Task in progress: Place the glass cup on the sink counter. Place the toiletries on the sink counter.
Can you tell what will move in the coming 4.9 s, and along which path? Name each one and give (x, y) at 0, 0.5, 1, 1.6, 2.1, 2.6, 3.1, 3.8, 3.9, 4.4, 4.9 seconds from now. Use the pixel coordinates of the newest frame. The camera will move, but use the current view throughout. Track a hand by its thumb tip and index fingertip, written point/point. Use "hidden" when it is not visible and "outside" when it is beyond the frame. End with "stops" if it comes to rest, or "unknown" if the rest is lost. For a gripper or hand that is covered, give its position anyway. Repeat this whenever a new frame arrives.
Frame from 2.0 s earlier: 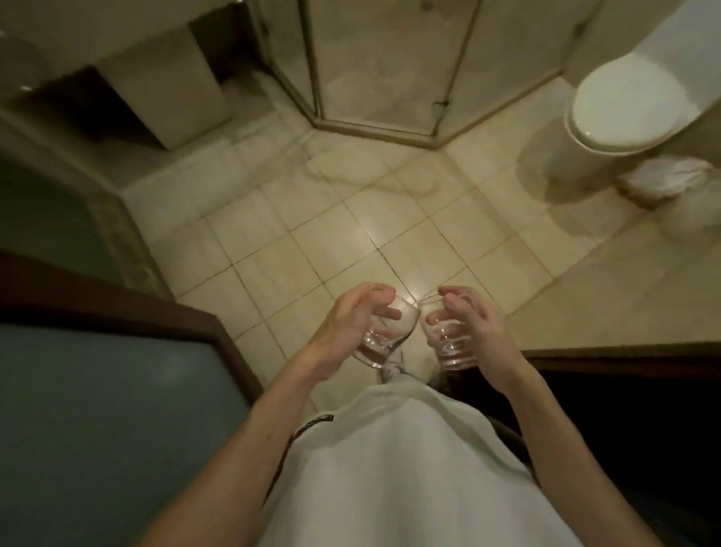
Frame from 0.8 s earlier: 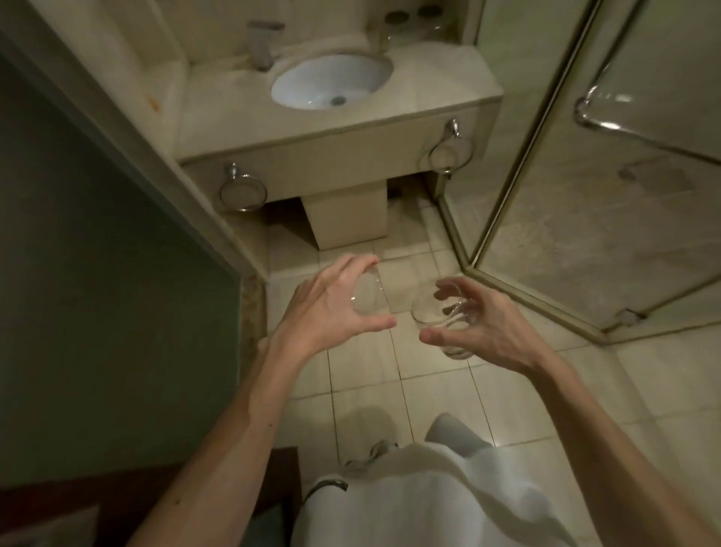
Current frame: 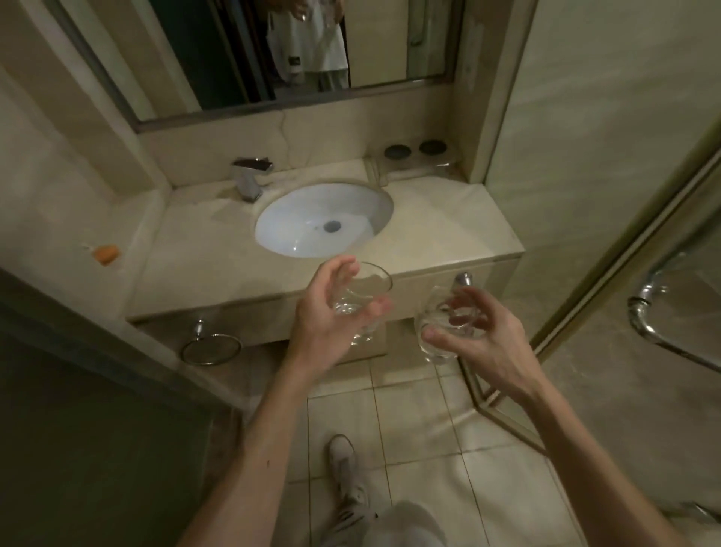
clear glass cup: (360, 300) (342, 190) (371, 159) (385, 152) (386, 155) (390, 153) (398, 145) (399, 148) (399, 148) (399, 148) hidden
clear glass cup: (446, 325) (414, 215) (433, 160) (435, 147) (436, 143) (437, 143) (437, 143) (437, 143) (437, 143) (437, 143) hidden
left hand: (394, 302)/(358, 262) (354, 178)/(334, 155) (384, 146)/(364, 130) (400, 137)/(380, 126) (402, 140)/(383, 130) (403, 138)/(384, 133) (390, 132)/(390, 127) (389, 126)/(386, 127) (385, 123)/(384, 127) (369, 181)/(361, 183) (389, 353)/(386, 348)
right hand: (425, 335)/(448, 285) (382, 189)/(417, 176) (408, 137)/(439, 131) (424, 128)/(433, 140) (420, 126)/(445, 118) (399, 128)/(395, 141) (406, 123)/(399, 130) (410, 121)/(405, 135) (411, 124)/(407, 138) (370, 211)/(377, 213) (388, 417)/(383, 426)

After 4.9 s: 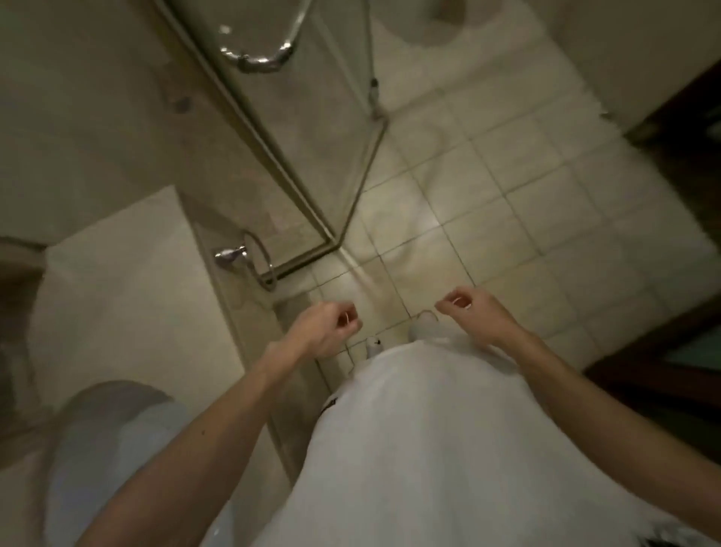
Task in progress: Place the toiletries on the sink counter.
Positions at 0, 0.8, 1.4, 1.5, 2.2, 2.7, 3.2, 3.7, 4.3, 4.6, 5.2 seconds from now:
left hand: (361, 321)/(354, 327) (453, 223)/(436, 236) (688, 132)/(658, 149) (709, 125)/(678, 143) outside outside outside outside outside outside outside
right hand: (435, 304)/(442, 309) (592, 246)/(570, 276) (706, 269)/(668, 285) outside/(699, 275) outside outside outside outside outside outside outside

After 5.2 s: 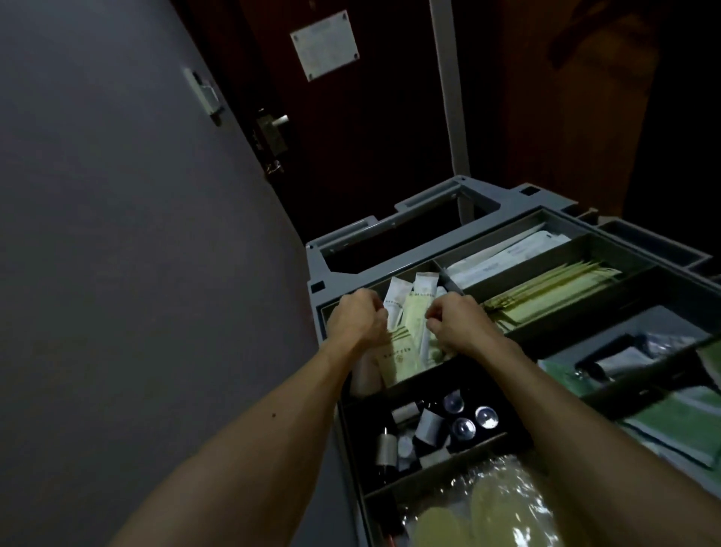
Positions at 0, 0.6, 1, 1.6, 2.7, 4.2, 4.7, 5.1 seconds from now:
white toiletry packet: (392, 305) (380, 327) (379, 318) (368, 315) (356, 225) hidden hidden hidden
white toiletry packet: (425, 295) (425, 295) (425, 295) (386, 320) (374, 232) hidden hidden hidden
yellow toiletry packet: (407, 338) (407, 338) (407, 338) (408, 337) (435, 258) hidden hidden outside
yellow toiletry packet: (410, 343) (410, 343) (410, 343) (412, 341) (441, 265) hidden hidden outside
left hand: (382, 309)/(381, 311) (394, 312)/(382, 304) (383, 282)/(387, 291) (386, 268)/(386, 277) (345, 167)/(346, 168) unknown
right hand: (429, 318)/(426, 317) (426, 321)/(426, 303) (414, 311)/(405, 292) (389, 310)/(395, 312) (437, 231)/(437, 243) unknown

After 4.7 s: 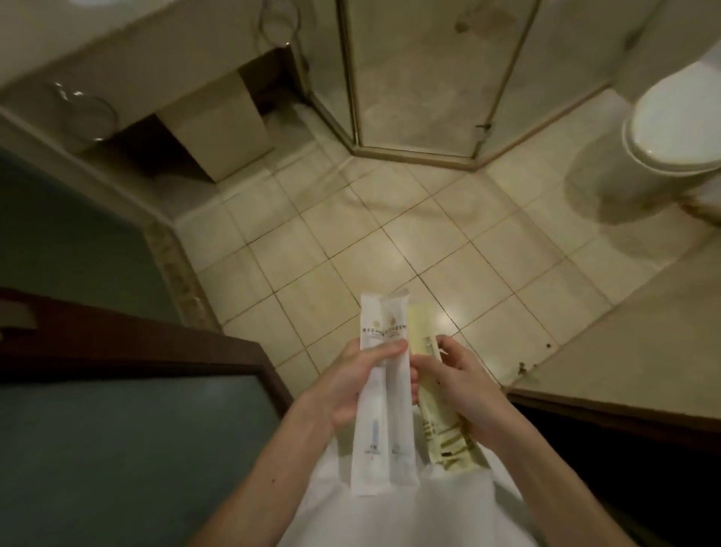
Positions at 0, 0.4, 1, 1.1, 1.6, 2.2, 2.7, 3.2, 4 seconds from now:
white toiletry packet: (371, 395) (328, 174) (162, 51) (128, 14) outside outside outside outside outside
white toiletry packet: (399, 390) (351, 239) (212, 124) (184, 91) outside outside outside outside outside
yellow toiletry packet: (437, 389) (394, 256) (281, 147) (266, 124) (226, 15) outside outside outside outside
yellow toiletry packet: (444, 391) (398, 257) (284, 147) (269, 124) (229, 15) outside outside outside outside
left hand: (415, 351)/(415, 350) (379, 239)/(365, 236) (234, 150)/(238, 158) (217, 129)/(221, 135) (174, 9)/(204, 22) outside outside outside outside
right hand: (409, 352)/(411, 347) (367, 235)/(359, 234) (262, 135)/(256, 134) (245, 113)/(240, 112) (215, 1)/outside outside outside outside outside

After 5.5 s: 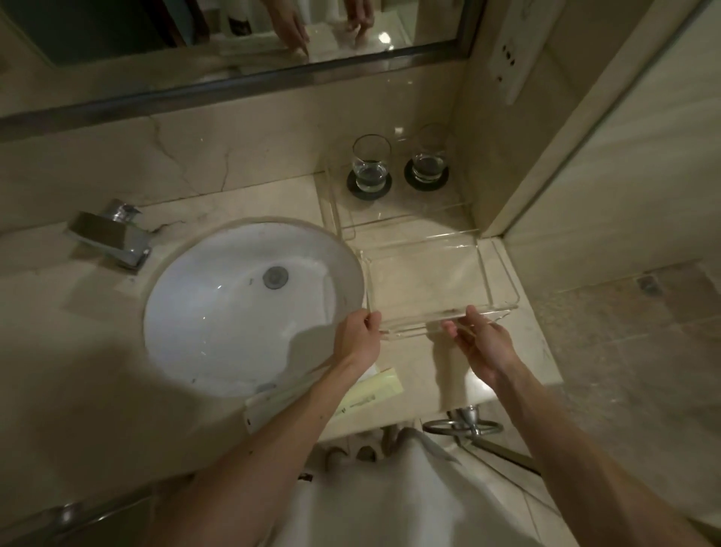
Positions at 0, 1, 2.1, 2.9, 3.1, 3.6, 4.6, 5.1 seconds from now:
white toiletry packet: (295, 395) (274, 432) (164, 511) outside (194, 473) (275, 345) (329, 297) (368, 296)
white toiletry packet: (302, 401) (282, 436) (180, 506) (171, 538) (210, 467) (286, 342) (336, 297) (376, 295)
yellow toiletry packet: (356, 398) (346, 397) (326, 417) (336, 397) (349, 374) (401, 278) (416, 262) (419, 261)
yellow toiletry packet: (358, 400) (347, 402) (322, 429) (314, 434) (330, 408) (356, 341) (373, 313) (403, 294)
left hand: (374, 310)/(375, 331) (329, 397)/(317, 376) (266, 391)/(266, 391) (302, 364)/(301, 368) (309, 346)/(306, 349) (324, 309)/(319, 317) (332, 301)/(327, 308) (356, 289)/(356, 293)
right hand: (465, 309)/(452, 317) (372, 391)/(383, 386) (348, 447)/(341, 396) (339, 415)/(334, 414) (350, 389)/(346, 384) (423, 281)/(425, 286) (434, 253)/(456, 261) (420, 290)/(414, 308)

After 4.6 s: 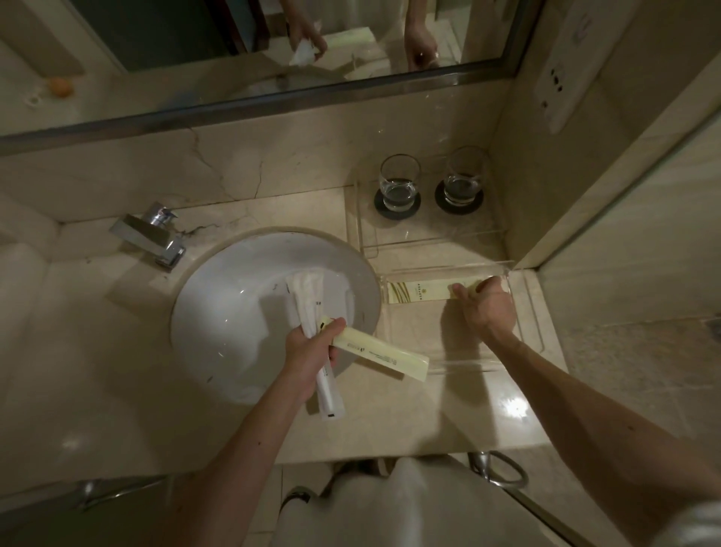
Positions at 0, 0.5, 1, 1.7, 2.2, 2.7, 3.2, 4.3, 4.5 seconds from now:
white toiletry packet: (315, 344) (337, 333) (352, 344) (338, 350) (338, 350) (363, 339) (391, 358) (387, 323) (366, 336)
white toiletry packet: (324, 343) (347, 332) (361, 344) (347, 351) (347, 351) (372, 338) (410, 357) (447, 324) (452, 325)
yellow toiletry packet: (375, 350) (407, 357) (443, 350) (443, 326) (442, 318) (498, 365) stops
left hand: (344, 323)/(337, 329) (367, 316)/(366, 319) (380, 326)/(379, 324) (365, 331)/(362, 334) (365, 332)/(362, 335) (393, 319)/(392, 322) (431, 344)/(430, 350) (402, 333)/(395, 329) (390, 321)/(387, 320)
right hand: (457, 282)/(481, 292) (435, 323)/(427, 341) (459, 323)/(471, 309) (469, 307)/(489, 304) (470, 302)/(500, 305) (415, 315)/(424, 324) (420, 301)/(414, 323) (503, 308)/(489, 315) (495, 316)/(488, 313)

